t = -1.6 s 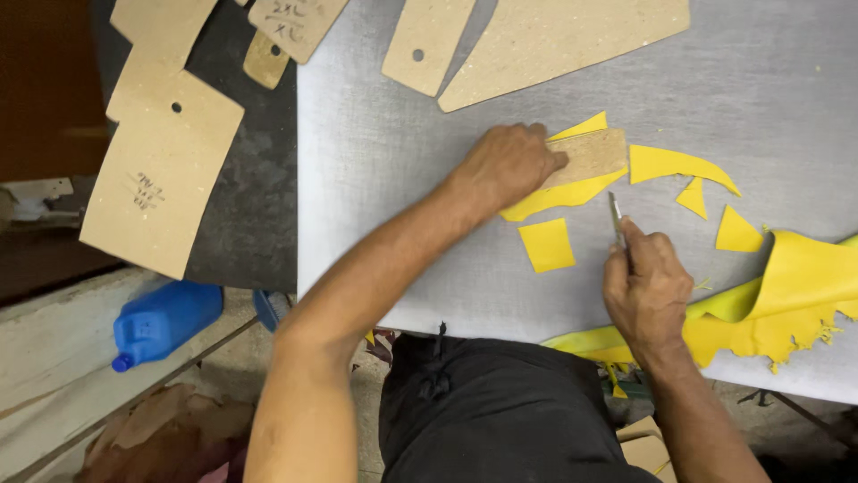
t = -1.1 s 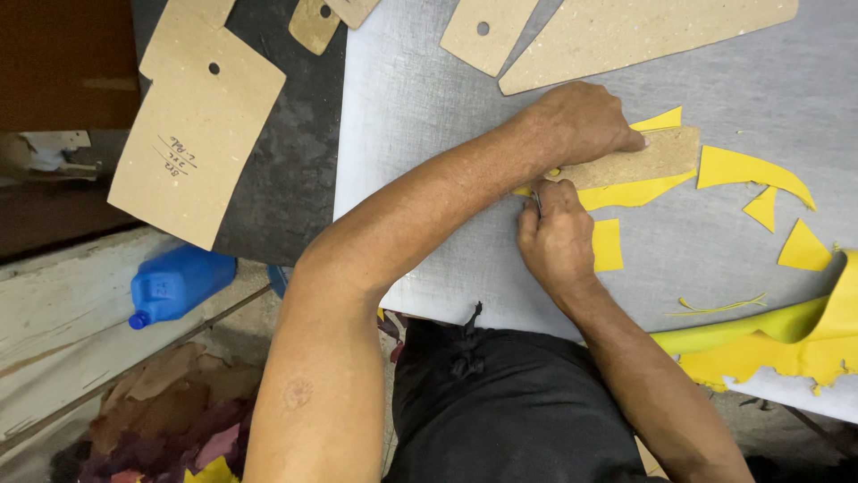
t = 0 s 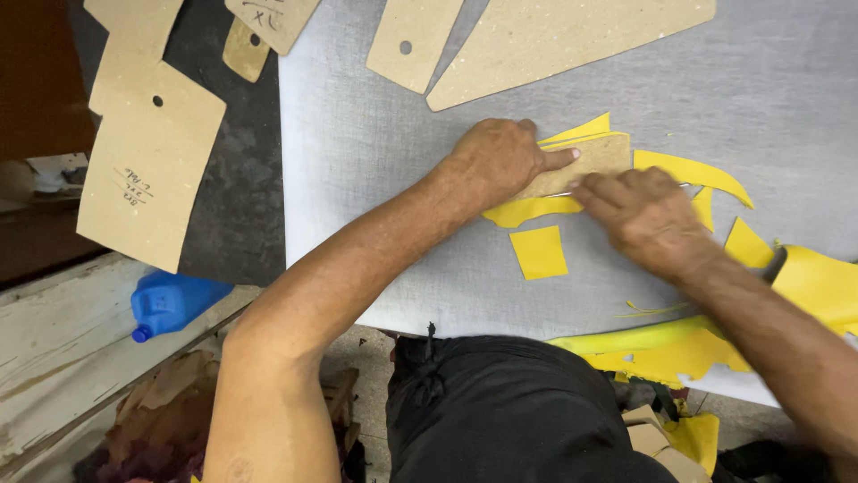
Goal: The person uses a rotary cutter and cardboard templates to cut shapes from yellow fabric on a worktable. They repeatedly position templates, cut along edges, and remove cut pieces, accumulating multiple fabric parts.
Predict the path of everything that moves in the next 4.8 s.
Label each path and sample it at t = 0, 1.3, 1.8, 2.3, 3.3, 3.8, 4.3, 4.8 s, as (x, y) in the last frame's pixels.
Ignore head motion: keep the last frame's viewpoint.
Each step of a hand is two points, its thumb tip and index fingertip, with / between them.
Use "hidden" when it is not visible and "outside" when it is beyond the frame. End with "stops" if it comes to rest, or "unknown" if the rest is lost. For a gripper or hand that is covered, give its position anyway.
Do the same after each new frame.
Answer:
metal cutting knife: (563, 195) (758, 273) (736, 265) (845, 446) (774, 358) (571, 418) outside outside
small rounded brown template: (576, 162) (465, 176) stops
large ragged yellow leather piece: (791, 302) (791, 302) (791, 302) (775, 313) (574, 273) (434, 384) (696, 308) (669, 239)
square yellow leather scrap: (539, 252) (571, 280) (518, 269) hidden hidden hidden hidden hidden
narrow pointed yellow leather scrap: (530, 209) (640, 243) (578, 253) hidden hidden hidden hidden hidden
curved yellow leather scrap: (694, 172) (694, 172) (667, 236) hidden hidden hidden hidden hidden
left hand: (537, 167)/(574, 155) (551, 261)/(549, 255) (500, 273)/(504, 264) (587, 377)/(572, 352) (481, 309)/(464, 290) (302, 401)/(306, 380) (453, 289)/(448, 302) (420, 236)/(401, 200)
right hand: (616, 214)/(586, 187) (746, 267)/(750, 251) (702, 272)/(709, 255) (790, 406)/(805, 385) (721, 320)/(747, 290) (546, 414)/(550, 403) (853, 298)/(854, 278) outside

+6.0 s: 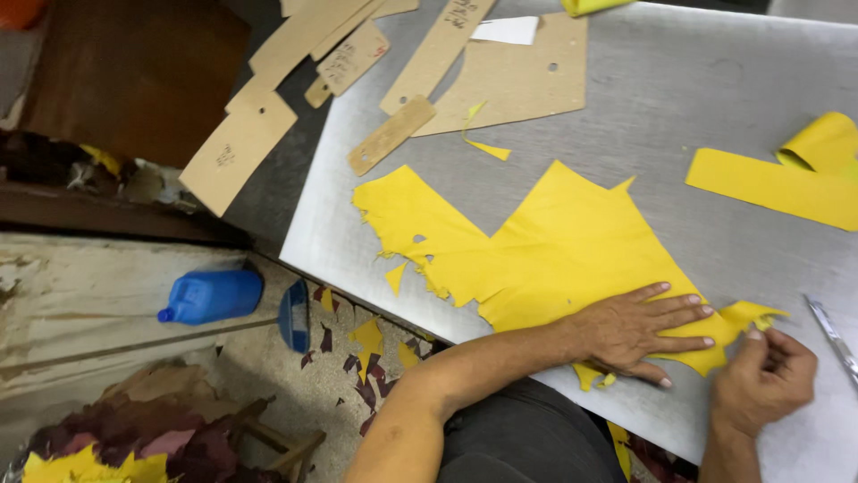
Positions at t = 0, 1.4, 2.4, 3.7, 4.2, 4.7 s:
long rectangular cardboard template: (442, 43) (380, 77) (591, 221) (586, 257) (575, 257) (431, 291)
large ragged yellow leather piece: (563, 255) (522, 239) (522, 279) stops
left hand: (666, 382)/(704, 332) (378, 89)/(372, 65) (461, 174)/(471, 175) (479, 207)/(493, 193) (456, 195)/(477, 174) (343, 244)/(348, 230)
right hand: (754, 342)/(761, 343) (674, 357)/(685, 351) (684, 369)/(690, 362) (646, 372)/(657, 364) (644, 355)/(669, 351) (555, 363)/(562, 351)

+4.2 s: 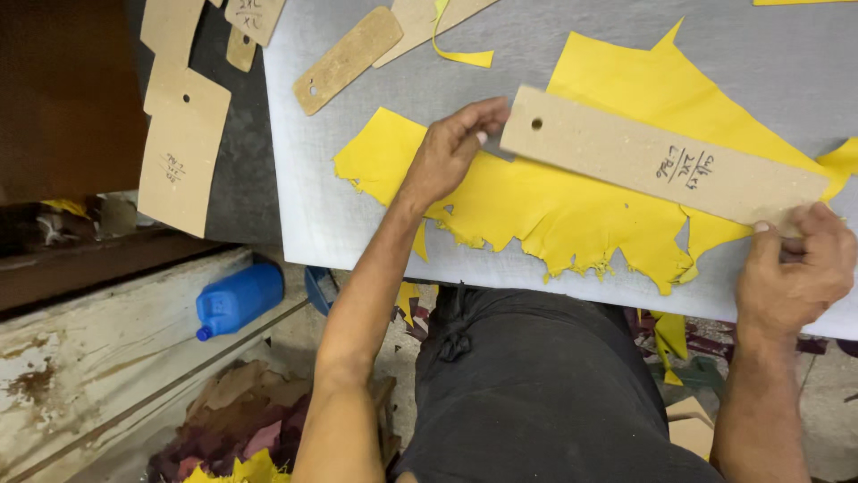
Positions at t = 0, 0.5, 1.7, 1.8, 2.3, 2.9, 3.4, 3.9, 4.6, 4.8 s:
long rectangular cardboard template: (664, 164) (513, 269) (467, 169) (471, 166) (480, 162) (479, 165) (492, 166) (496, 183) (502, 171) (504, 170)
large ragged yellow leather piece: (597, 201) (597, 201) (606, 147) (610, 145) (624, 148) (620, 147) (628, 156) (623, 150) stops
left hand: (479, 141)/(496, 105) (374, 247)/(372, 230) (523, 203)/(474, 144) (533, 198)/(480, 138) (539, 191)/(481, 132) (537, 193)/(497, 141) (528, 227)/(544, 188) (525, 250)/(539, 203) (385, 163)/(395, 122) (386, 163)/(395, 121)
right hand: (765, 238)/(797, 224) (655, 281)/(658, 264) (641, 236)/(669, 237) (643, 228)/(658, 226) (651, 247)/(677, 252) (651, 256)/(667, 245) (581, 264)/(574, 250) (579, 248)/(590, 228) (603, 254)/(608, 232) (606, 252)/(613, 231)

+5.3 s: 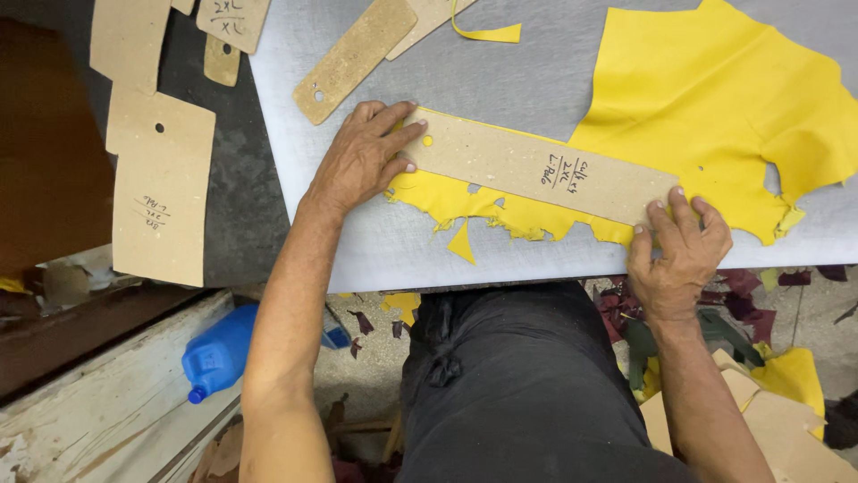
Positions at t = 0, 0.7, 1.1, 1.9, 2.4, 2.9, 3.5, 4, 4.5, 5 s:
metal cutting knife: hidden hidden hidden outside (494, 81) (387, 131) (437, 108) (654, 189) (673, 228) (646, 258)
long rectangular cardboard template: (540, 169) (543, 165) (528, 155) (504, 161) (495, 155) (476, 160) (460, 149) (500, 175) (520, 188) (517, 202)
left hand: (412, 173)/(424, 126) (411, 169)/(421, 124) (431, 144)/(414, 126) (489, 164)/(419, 121) (500, 164)/(434, 118) (491, 170)/(433, 122) (497, 168)/(426, 120) (500, 190)/(422, 139) (607, 245)/(637, 205) (598, 261)/(638, 221)
right hand: (645, 235)/(654, 211) (645, 224)/(654, 202) (628, 221)/(640, 198) outside (545, 74)/(516, 72) (412, 109)/(384, 110) (475, 134)/(448, 109) (692, 219)/(669, 188) (681, 250)/(681, 222) (636, 282)/(648, 259)

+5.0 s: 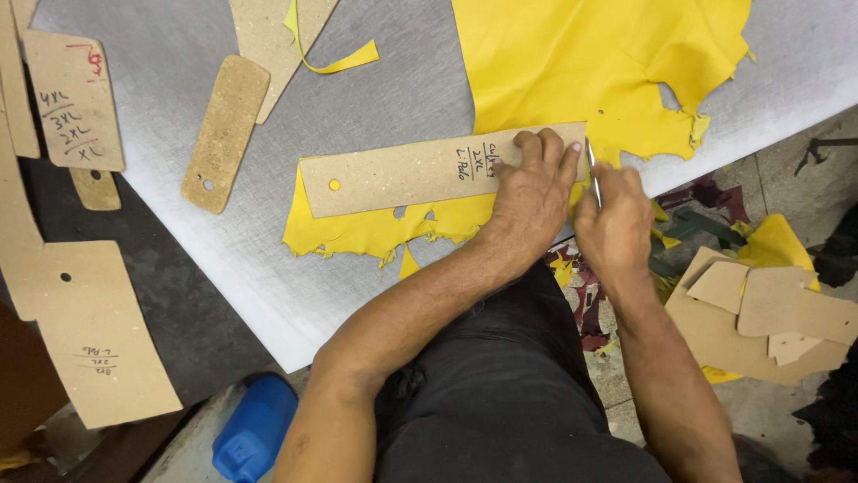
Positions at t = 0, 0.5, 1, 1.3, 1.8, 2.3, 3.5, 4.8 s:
metal cutting knife: (593, 174) (525, 179) (341, 178) (345, 187) (600, 157) (633, 124) hidden (812, 34)
long rectangular cardboard template: (442, 170) (476, 140) (484, 123) (470, 136) (448, 147) (274, 36) (175, 79) (175, 79)
large ragged yellow leather piece: (576, 67) (576, 67) (576, 67) (576, 67) (576, 67) (576, 67) (576, 67) (606, 40)
long rectangular yellow leather strip: hidden hidden hidden hidden hidden (467, 121) (240, 167) (119, 219)
left hand: (547, 197)/(569, 141) (380, 152)/(395, 141) (354, 134)/(402, 110) (342, 140)/(392, 121) (330, 160)/(388, 130) (204, 164)/(200, 142) (188, 151)/(174, 144) (503, 48)/(466, 50)
right hand: (591, 202)/(595, 174) (546, 207)/(532, 185) (365, 198)/(335, 174) (391, 202)/(367, 179) (645, 175)/(617, 153) (636, 139)/(636, 121) (551, 152)/(558, 156) (777, 61)/(800, 53)

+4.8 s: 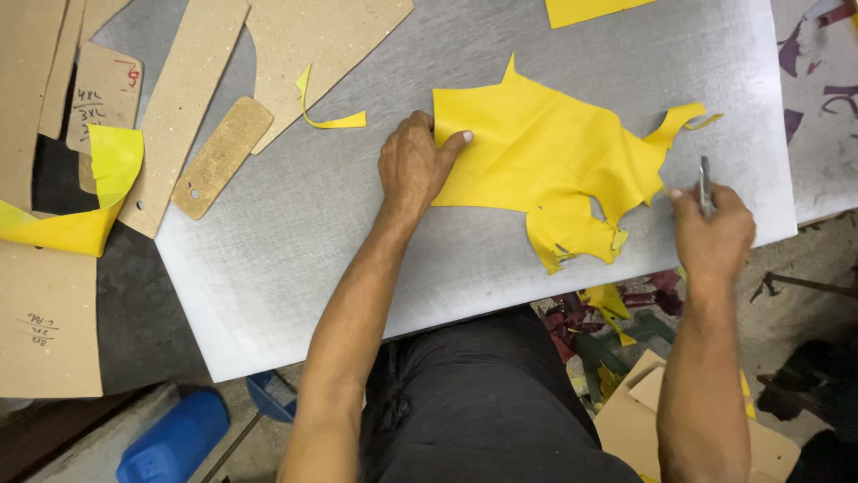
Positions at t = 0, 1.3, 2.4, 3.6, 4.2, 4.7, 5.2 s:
metal cutting knife: (705, 185) outside outside outside outside hidden hidden
long rectangular cardboard template: (184, 110) (184, 110) (184, 110) (405, 173) (447, 149) (460, 149) (411, 153)
large ragged yellow leather piece: (543, 154) (445, 176) (432, 167) (466, 193) stops
left hand: (459, 141)/(431, 135) (374, 208)/(343, 183) (393, 205)/(339, 162) (389, 221)/(365, 175) (385, 219)/(369, 186) (372, 254)/(354, 234) (322, 232)/(318, 216)
right hand: (674, 200)/(692, 198) (509, 100)/(530, 95) (581, 100)/(595, 72) (607, 91)/(613, 76) (561, 122)/(556, 113) (587, 120)/(579, 108) (588, 116)/(581, 107)

